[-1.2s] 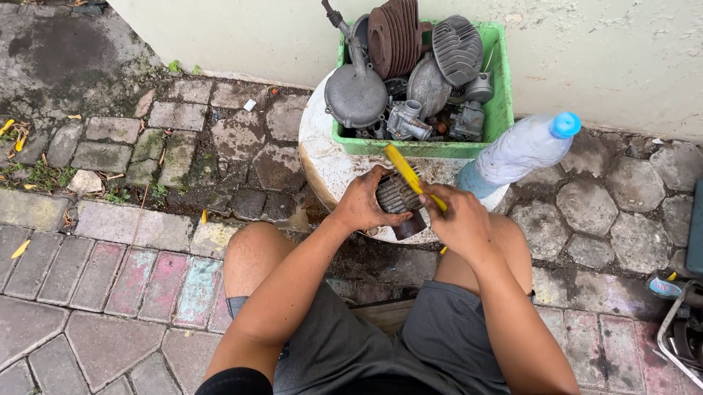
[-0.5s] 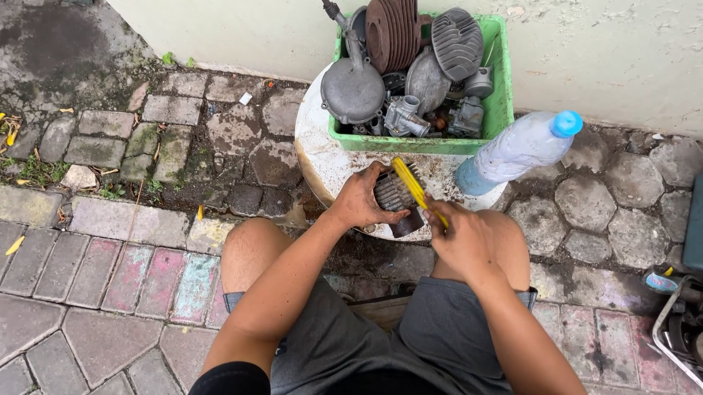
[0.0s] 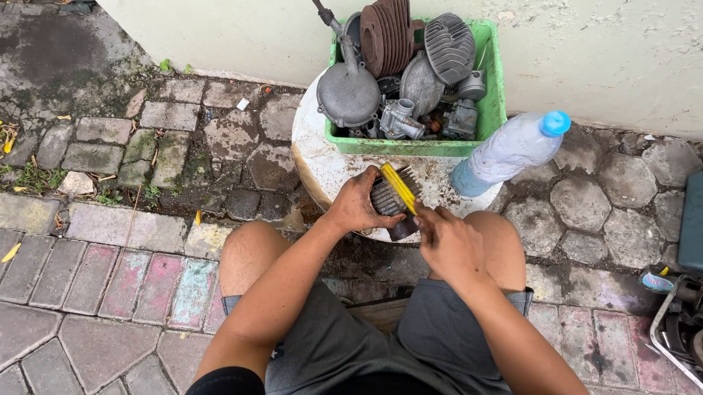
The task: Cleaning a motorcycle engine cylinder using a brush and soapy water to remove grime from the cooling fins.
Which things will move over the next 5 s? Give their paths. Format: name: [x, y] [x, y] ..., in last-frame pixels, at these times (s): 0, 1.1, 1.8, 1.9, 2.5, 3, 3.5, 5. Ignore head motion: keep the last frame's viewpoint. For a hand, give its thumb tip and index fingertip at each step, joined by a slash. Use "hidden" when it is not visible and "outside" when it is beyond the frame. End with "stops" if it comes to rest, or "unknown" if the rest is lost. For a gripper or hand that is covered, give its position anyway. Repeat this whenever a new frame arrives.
finned engine cylinder: [394, 200] [398, 199] [398, 200] [397, 197] [399, 197] [392, 191] [373, 185] [374, 191]
yellow scrub brush: [406, 196] [415, 192] [406, 200] [421, 189] [428, 192] [423, 194] [409, 181] [398, 195]
left hand: [403, 218]/[384, 177] [408, 216]/[387, 177] [405, 217]/[386, 177] [406, 215]/[387, 176] [407, 217]/[387, 178] [402, 203]/[382, 169] [353, 162]/[352, 161] [356, 161]/[360, 163]
right hand: [425, 226]/[420, 209] [432, 219]/[426, 205] [425, 229]/[418, 214] [434, 220]/[428, 209] [430, 220]/[427, 212] [429, 218]/[425, 210] [426, 206]/[417, 187] [406, 203]/[406, 201]

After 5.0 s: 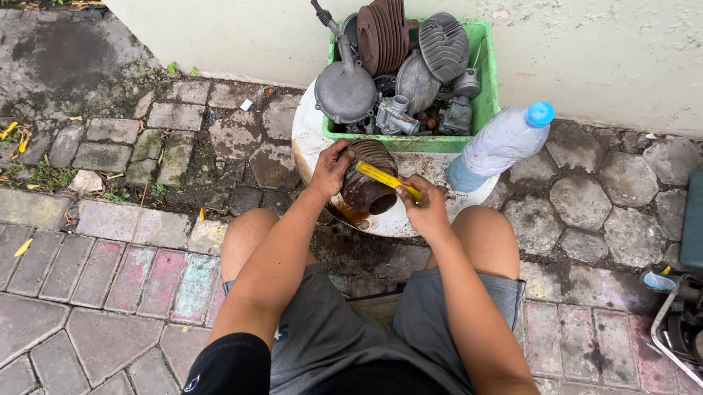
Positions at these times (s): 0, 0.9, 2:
left hand: [351, 150]/[356, 152] [349, 153]/[352, 158] [375, 151]/[374, 151]

